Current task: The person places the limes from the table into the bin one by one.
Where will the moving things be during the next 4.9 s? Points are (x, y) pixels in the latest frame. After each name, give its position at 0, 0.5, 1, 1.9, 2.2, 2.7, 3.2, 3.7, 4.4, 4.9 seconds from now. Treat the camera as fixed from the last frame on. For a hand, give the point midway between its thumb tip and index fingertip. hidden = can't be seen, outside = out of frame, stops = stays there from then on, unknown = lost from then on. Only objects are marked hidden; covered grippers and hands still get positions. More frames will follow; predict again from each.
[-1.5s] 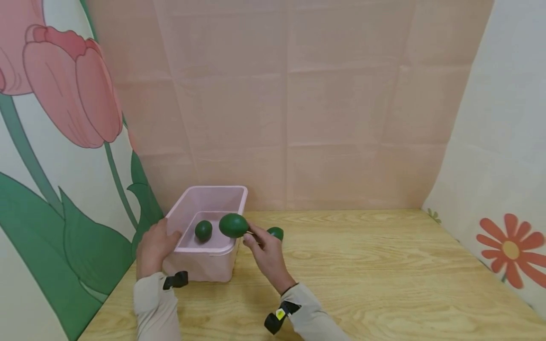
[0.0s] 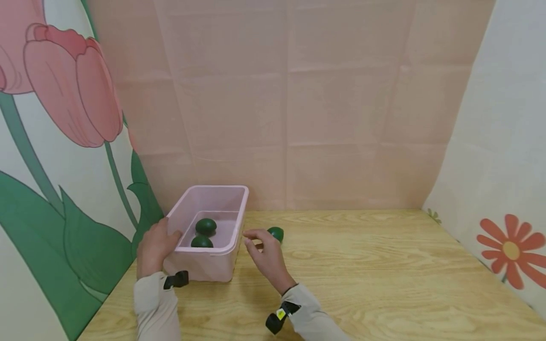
right hand: (254, 237) (255, 237) (256, 237) (260, 236) (261, 236) (262, 235) (264, 233) (266, 232) stops

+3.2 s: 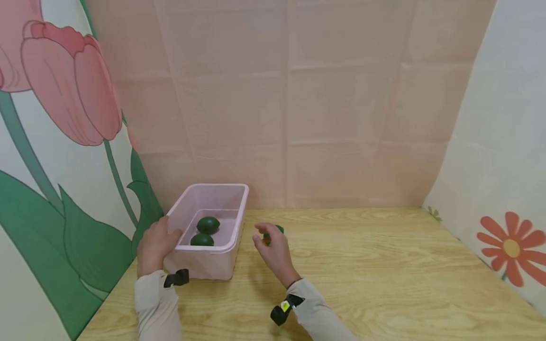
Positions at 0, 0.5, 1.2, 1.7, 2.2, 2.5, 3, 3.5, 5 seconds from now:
right hand: (264, 232) (266, 230) (267, 230) (268, 230) (269, 229) (270, 229) (271, 229) (272, 230) (276, 231)

